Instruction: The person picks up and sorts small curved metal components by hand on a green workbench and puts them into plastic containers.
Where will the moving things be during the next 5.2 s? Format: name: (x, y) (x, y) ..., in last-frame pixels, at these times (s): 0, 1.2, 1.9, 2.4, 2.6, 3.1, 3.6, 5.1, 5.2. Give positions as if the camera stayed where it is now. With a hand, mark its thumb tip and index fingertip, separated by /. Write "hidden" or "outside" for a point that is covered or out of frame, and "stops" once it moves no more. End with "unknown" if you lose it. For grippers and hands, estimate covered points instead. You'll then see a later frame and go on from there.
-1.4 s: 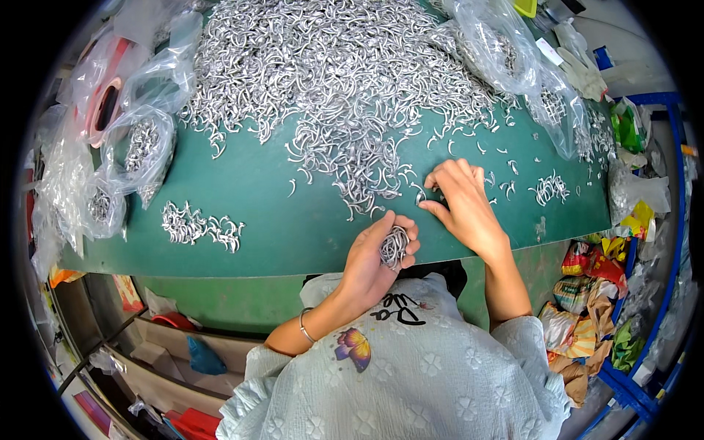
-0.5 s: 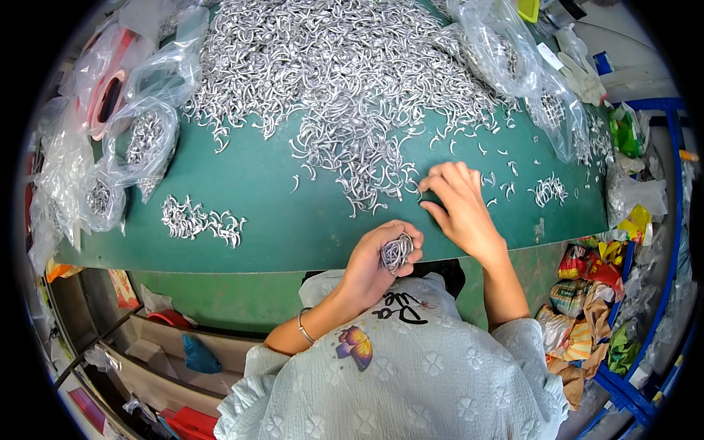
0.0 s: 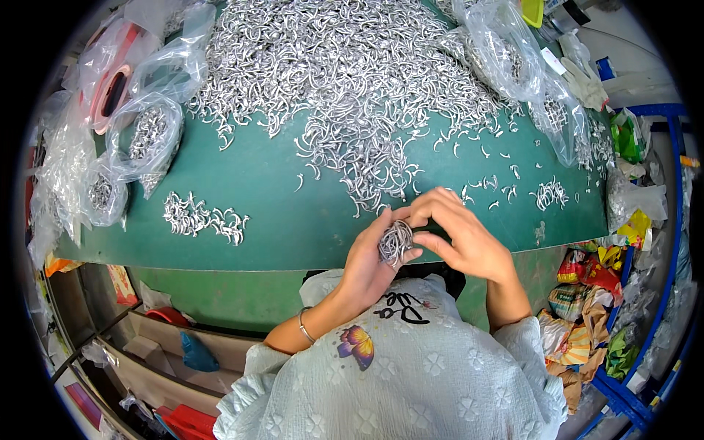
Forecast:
left hand: (390, 213)/(412, 215) (400, 221)/(418, 223) (387, 213)/(414, 223) (383, 212)/(410, 214) (389, 215)/(411, 221) (395, 218)/(412, 226) (383, 210)/(403, 216) (394, 215)/(410, 232) (394, 215)/(413, 228)
right hand: (423, 225)/(424, 213) (428, 198)/(433, 192) (410, 222)/(418, 214) (407, 224)/(416, 216) (400, 192)/(409, 183) (404, 186)/(411, 177) (410, 213)/(415, 204) (436, 163)/(436, 155) (445, 166)/(440, 160)

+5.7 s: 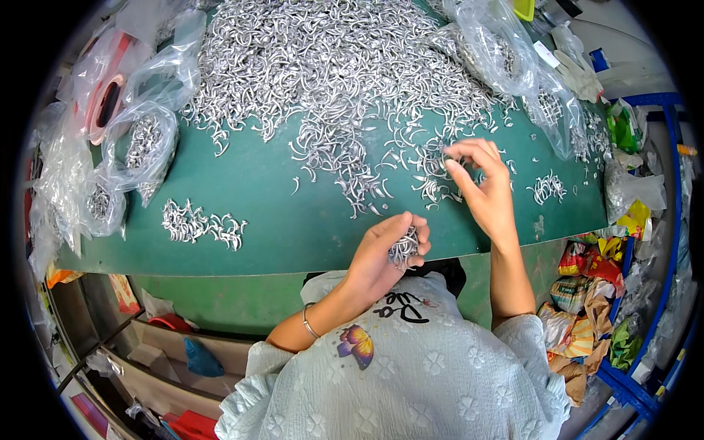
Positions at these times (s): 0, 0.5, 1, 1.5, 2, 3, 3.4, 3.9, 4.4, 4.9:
small curved metal component: hidden hidden (454, 164) (496, 169) hidden hidden hidden hidden hidden hidden
left hand: (402, 212)/(420, 222) (407, 216)/(422, 229) (408, 217)/(421, 228) (401, 218)/(416, 228) (407, 220)/(421, 232) (413, 229)/(433, 216) (415, 224)/(430, 215) (410, 221)/(423, 213) (410, 210)/(425, 202) (400, 215)/(417, 211)
right hand: (444, 169)/(443, 157) (443, 164)/(447, 148) (461, 164)/(460, 158) (505, 174)/(505, 169) (454, 183)/(455, 168) (452, 183)/(456, 178) (471, 182)/(476, 174) (476, 179)/(480, 176) (459, 216)/(463, 213) (443, 227)/(451, 221)

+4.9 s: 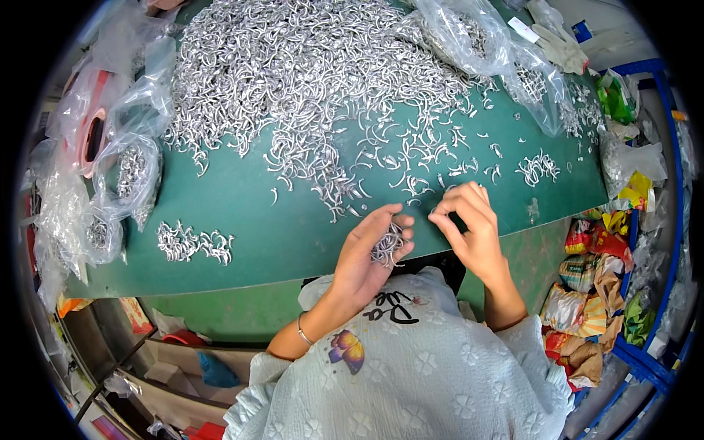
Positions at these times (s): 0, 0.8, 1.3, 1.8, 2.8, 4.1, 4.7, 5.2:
bunch of curved metal components: (386, 244) (387, 240) (378, 248) (380, 250) (382, 245) (390, 233) (393, 230) (390, 236)
left hand: (380, 214)/(399, 207) (380, 211)/(395, 205) (381, 215)/(392, 212) (384, 213)/(393, 212) (385, 211)/(397, 207) (384, 201)/(400, 199) (388, 201)/(407, 198) (383, 205)/(402, 207)
right hand: (428, 221)/(435, 214) (415, 213)/(419, 205) (489, 157)/(493, 155) (434, 147)/(437, 142) (443, 166)/(449, 163) (443, 165)/(442, 154) (431, 190)/(429, 181) (432, 161)/(435, 152)

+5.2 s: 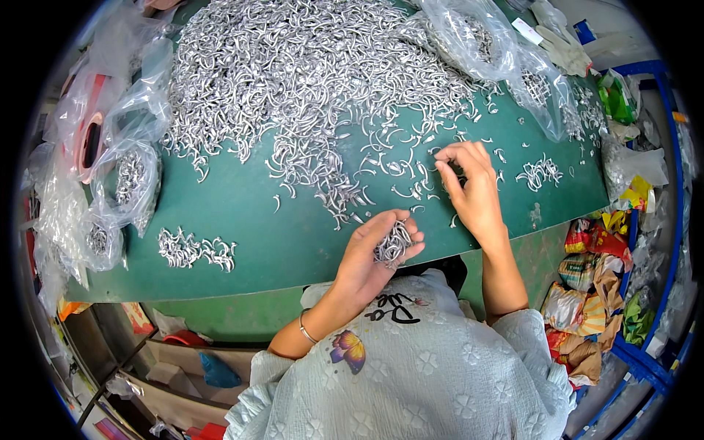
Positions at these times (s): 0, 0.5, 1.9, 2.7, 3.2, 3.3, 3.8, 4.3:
bunch of curved metal components: (393, 244) (370, 239) (387, 234) (373, 237) (367, 266) (372, 266) (379, 261) (370, 262)
small curved metal component: hidden hidden hidden (408, 250) (405, 234) (413, 225) hidden hidden
left hand: (386, 213)/(405, 214) (354, 205)/(377, 211) (374, 203)/(397, 200) (361, 203)/(376, 205) (353, 231)/(372, 239) (357, 230)/(378, 233) (368, 226)/(385, 231) (362, 227)/(378, 233)
right hand: (434, 168)/(438, 159) (425, 178)/(430, 168) (415, 193)/(412, 185) (521, 164)/(527, 162) (415, 235)/(418, 230) (418, 230)/(421, 226) (383, 181)/(382, 165) (375, 169)/(374, 163)

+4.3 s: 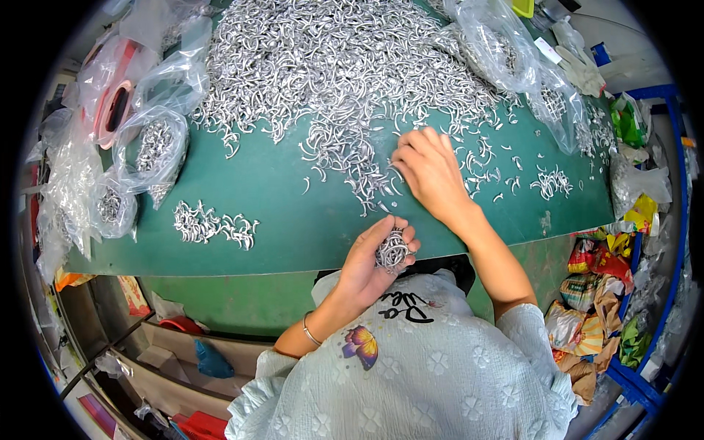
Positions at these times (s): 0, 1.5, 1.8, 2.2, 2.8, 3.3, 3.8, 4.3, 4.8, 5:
left hand: (387, 216)/(402, 223) (378, 208)/(399, 208) (377, 211)/(400, 211) (377, 218)/(396, 217) (374, 217)/(389, 217) stops
right hand: (402, 163)/(402, 158) (418, 166)/(421, 159) (402, 176)/(407, 161) (411, 181)/(413, 177) (543, 179)/(550, 175) (403, 184)/(408, 176) (419, 201)/(427, 195) (530, 180)/(539, 176) (427, 195)/(439, 166) (464, 171)/(470, 153)

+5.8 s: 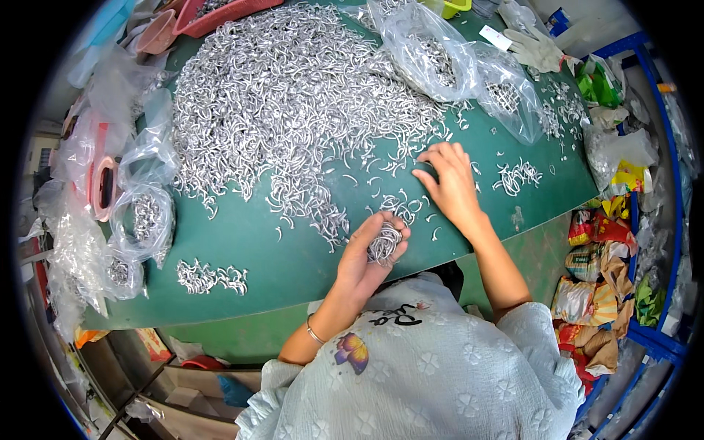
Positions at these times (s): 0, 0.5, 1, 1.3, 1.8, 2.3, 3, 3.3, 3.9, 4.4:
bunch of curved metal components: (384, 244) (381, 237) (376, 238) (373, 242) (377, 239) (374, 243) (373, 245) stops
right hand: (419, 172)/(425, 166) (406, 186)/(411, 177) (410, 177)/(416, 171) (415, 173)/(423, 170) (417, 181)/(421, 176) (389, 193)/(391, 187) (395, 155)/(396, 149) (391, 156)/(394, 154) (394, 160)/(393, 156) (406, 164)/(406, 156)

